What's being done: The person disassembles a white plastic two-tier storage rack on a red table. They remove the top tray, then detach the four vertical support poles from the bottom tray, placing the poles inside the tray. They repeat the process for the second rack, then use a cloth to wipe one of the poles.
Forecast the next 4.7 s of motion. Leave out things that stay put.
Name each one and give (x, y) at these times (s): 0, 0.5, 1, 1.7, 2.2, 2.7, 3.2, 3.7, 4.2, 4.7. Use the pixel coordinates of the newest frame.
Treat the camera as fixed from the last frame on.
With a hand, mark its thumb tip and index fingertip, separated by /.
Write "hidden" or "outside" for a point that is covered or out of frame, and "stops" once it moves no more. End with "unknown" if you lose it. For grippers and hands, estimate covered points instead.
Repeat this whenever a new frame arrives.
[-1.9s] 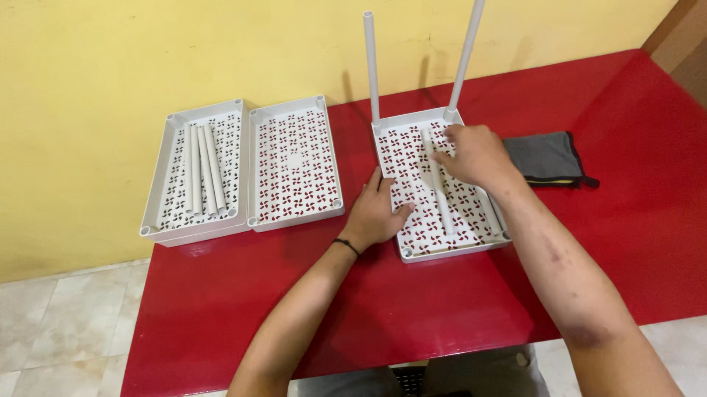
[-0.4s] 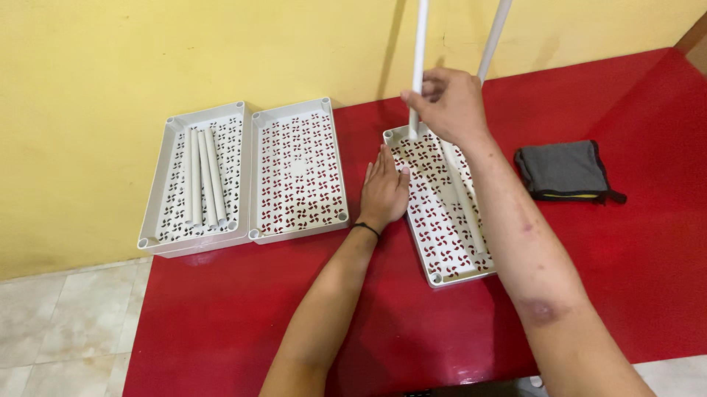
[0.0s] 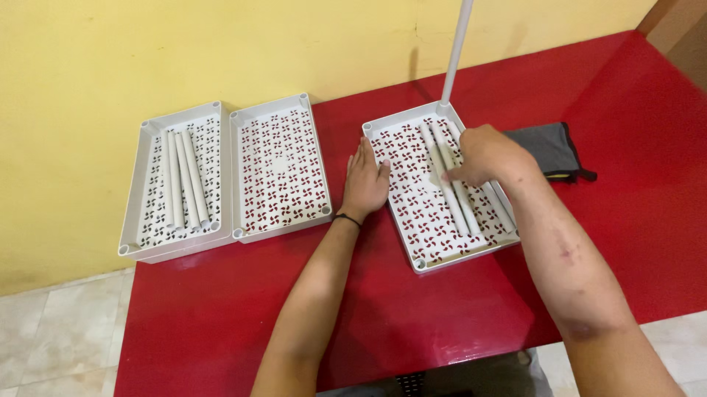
white perforated plastic tray: (440, 186) (440, 186) (440, 186) (440, 186) (436, 187) (364, 179) (273, 163) (268, 168) stops
white plastic pole: (444, 181) (416, 193) (416, 193) (416, 193) (416, 193) (416, 193) (416, 193) (416, 193) (255, 170) (254, 164)
white plastic pole: (456, 50) (456, 50) (458, 39) (448, 133) (291, 163) stops
left hand: (386, 164)/(363, 140) (397, 170)/(382, 147) (421, 133)/(408, 105) (405, 121)/(397, 115) (391, 189)/(374, 182) (316, 195)/(294, 176) (222, 184)/(222, 180) (220, 186)/(220, 179) (284, 199)/(267, 207) (279, 203)/(272, 208)
right hand: (445, 181)/(470, 164) (447, 159)/(476, 151) (434, 84)/(451, 81) (446, 164)/(456, 153) (467, 169)/(480, 169) (413, 160)/(417, 160) (318, 148)/(323, 147) (306, 152)/(313, 153) (282, 127)/(276, 117) (268, 117)/(277, 109)

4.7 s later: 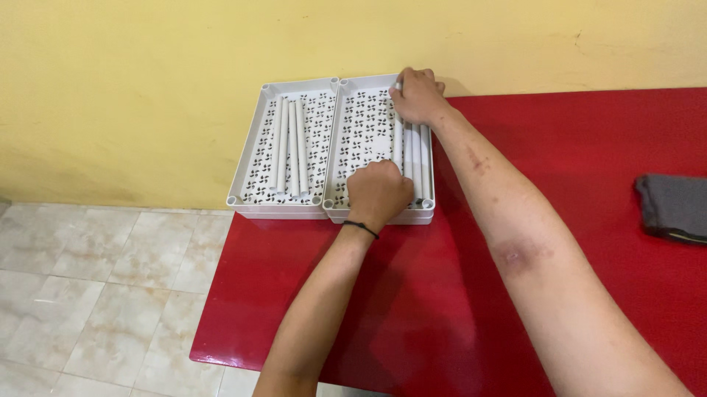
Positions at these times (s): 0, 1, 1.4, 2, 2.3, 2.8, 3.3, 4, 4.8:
white plastic pole: (398, 135) (539, 202) (533, 195) (540, 195) (553, 162) (539, 188) (542, 188) (539, 183) (547, 178)
gray cloth with black trim: (677, 207) (668, 205) (563, 193) (578, 173) (557, 181) (569, 179) (597, 170) (594, 161) (550, 192)
left hand: (399, 178)/(390, 181) (518, 228)/(503, 219) (515, 231)/(510, 198) (512, 227)/(510, 203) (516, 216)/(505, 194) (505, 207)/(485, 207) (511, 208)/(488, 211) (513, 205)/(491, 207) (514, 204)/(494, 206)
right hand: (394, 91)/(402, 84) (633, 210)/(641, 191) (537, 224)/(528, 195) (559, 189)/(553, 171) (554, 204)/(540, 185) (543, 203)/(538, 181) (553, 185)/(555, 170) (557, 182)/(557, 165) (548, 192)/(537, 184)

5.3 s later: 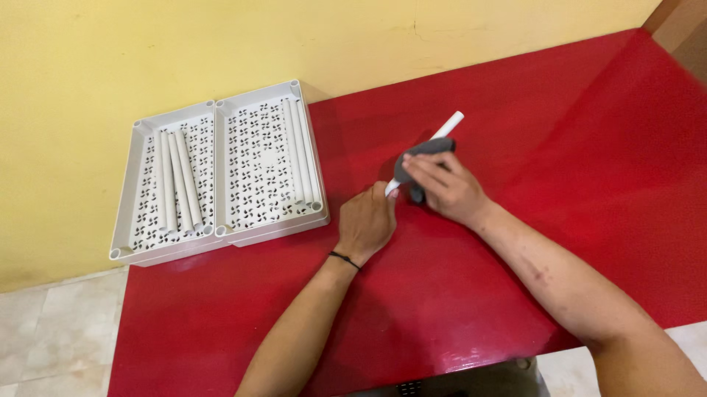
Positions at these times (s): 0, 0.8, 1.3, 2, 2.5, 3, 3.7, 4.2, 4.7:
gray cloth with black trim: (422, 163) (408, 180) (426, 155) (426, 152) (422, 158) (420, 161) (430, 145) (432, 146) (409, 171)
left hand: (395, 192)/(386, 195) (391, 197)/(380, 185) (391, 192)/(381, 196) (389, 189)/(381, 178) (391, 189)/(381, 180) (391, 190)/(382, 188) (390, 189)/(381, 181) (392, 187)/(384, 170) (386, 192)/(382, 173)
right hand: (417, 174)/(403, 162) (413, 188)/(396, 180) (422, 169)/(409, 158) (419, 168)/(406, 155) (418, 169)/(408, 156) (410, 172)/(402, 162) (423, 162)/(410, 152) (423, 164)/(413, 151) (415, 181)/(403, 176)

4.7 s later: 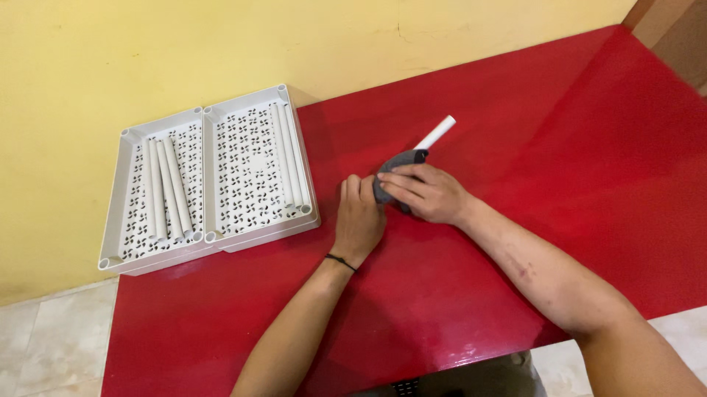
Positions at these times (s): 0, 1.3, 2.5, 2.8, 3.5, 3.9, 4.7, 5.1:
gray cloth with black trim: (399, 174) (421, 150) (405, 173) (408, 165) (406, 167) (410, 172) (427, 141) (432, 145)
left hand: (378, 195)/(372, 177) (384, 189)/(378, 178) (383, 198)/(378, 188) (381, 197)/(374, 187) (389, 197)/(382, 197) (388, 196)/(379, 193) (383, 196)/(376, 186) (386, 195)/(378, 178)
right hand: (405, 184)/(393, 179) (414, 162)/(406, 154) (408, 186)/(397, 180) (404, 184)/(398, 176) (407, 182)/(399, 180) (419, 177)/(407, 177) (416, 156)/(408, 147) (412, 160)/(403, 149)

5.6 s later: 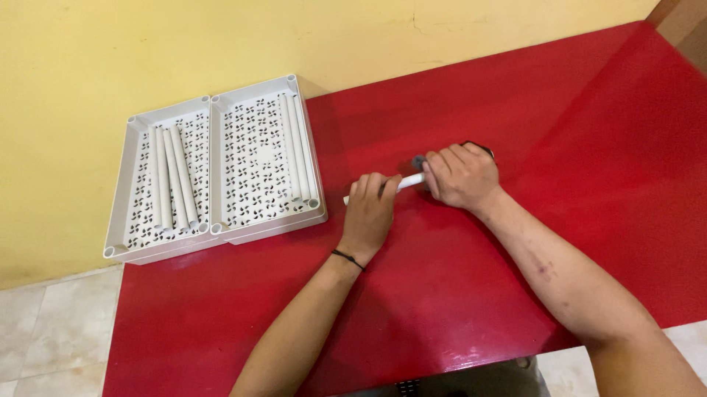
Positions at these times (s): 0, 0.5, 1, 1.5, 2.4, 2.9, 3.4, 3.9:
white plastic pole: (407, 182) (385, 173) (400, 139) (423, 172) (411, 164) stops
gray cloth with black trim: (447, 163) (436, 169) (451, 149) (440, 155) (419, 176) (409, 188) (420, 157) (439, 144)
left hand: (395, 190)/(398, 176) (427, 215)/(415, 169) (401, 192)/(394, 174) (408, 198)/(395, 208) (396, 192)/(383, 202) stops
right hand: (423, 161)/(432, 158) (440, 153)/(439, 153) (449, 139)/(447, 131) (428, 147)/(427, 140) (421, 169)/(402, 164) (414, 181)/(402, 171) (437, 143)/(429, 131) (454, 133)/(442, 119)

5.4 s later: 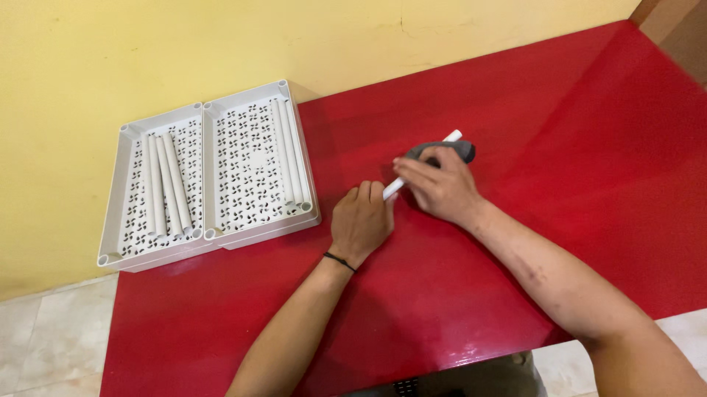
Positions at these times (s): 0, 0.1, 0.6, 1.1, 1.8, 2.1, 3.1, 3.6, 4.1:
gray cloth with black trim: (439, 157) (428, 165) (407, 185) (437, 152) (423, 176) (418, 154) (399, 173) (411, 165) (428, 155)
right hand: (409, 176)/(401, 167) (408, 189)/(391, 177) (411, 181)/(395, 171) (430, 156)/(420, 142) (411, 178)/(397, 167) (429, 145)/(422, 132) (409, 187)/(395, 183) (422, 166)/(407, 161) (419, 163)/(409, 155)

